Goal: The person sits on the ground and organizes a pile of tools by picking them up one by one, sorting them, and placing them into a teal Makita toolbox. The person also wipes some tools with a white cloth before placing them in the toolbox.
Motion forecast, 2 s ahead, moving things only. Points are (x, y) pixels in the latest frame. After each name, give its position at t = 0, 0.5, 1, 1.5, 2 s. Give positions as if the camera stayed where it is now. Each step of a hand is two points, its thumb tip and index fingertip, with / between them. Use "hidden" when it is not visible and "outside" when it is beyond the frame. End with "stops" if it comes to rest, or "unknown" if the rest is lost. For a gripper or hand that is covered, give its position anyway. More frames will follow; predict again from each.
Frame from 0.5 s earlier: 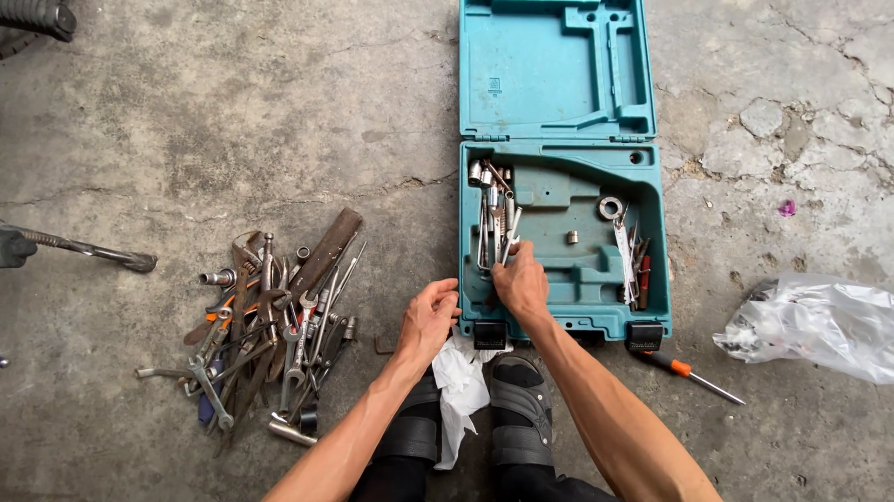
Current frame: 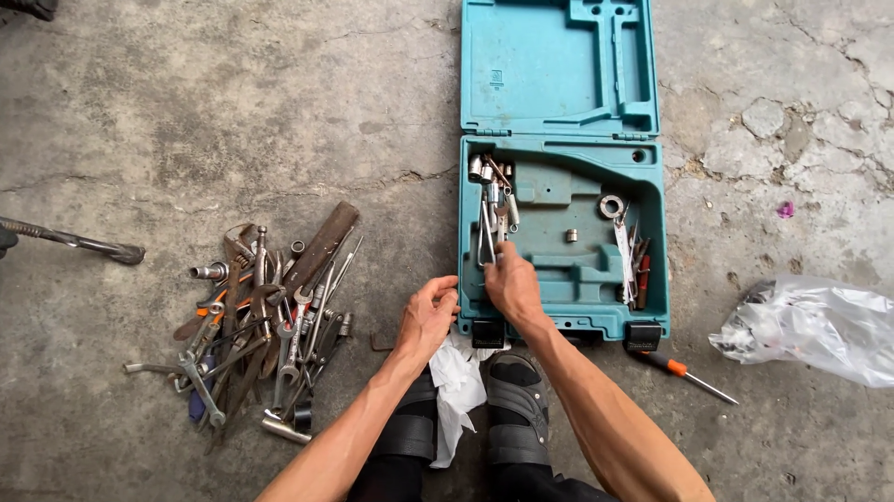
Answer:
silver open-end wrench: (501, 234) (499, 243) (500, 244) (500, 244) (488, 258)
left hand: (454, 295)/(456, 280) (421, 310)/(423, 295) (426, 326)/(428, 312) (389, 321)/(388, 306) (330, 351)/(312, 333)
right hand: (486, 267)/(492, 255) (485, 293)/(491, 286) (471, 285)/(476, 290) (474, 291)/(482, 295) (473, 315)/(474, 298)

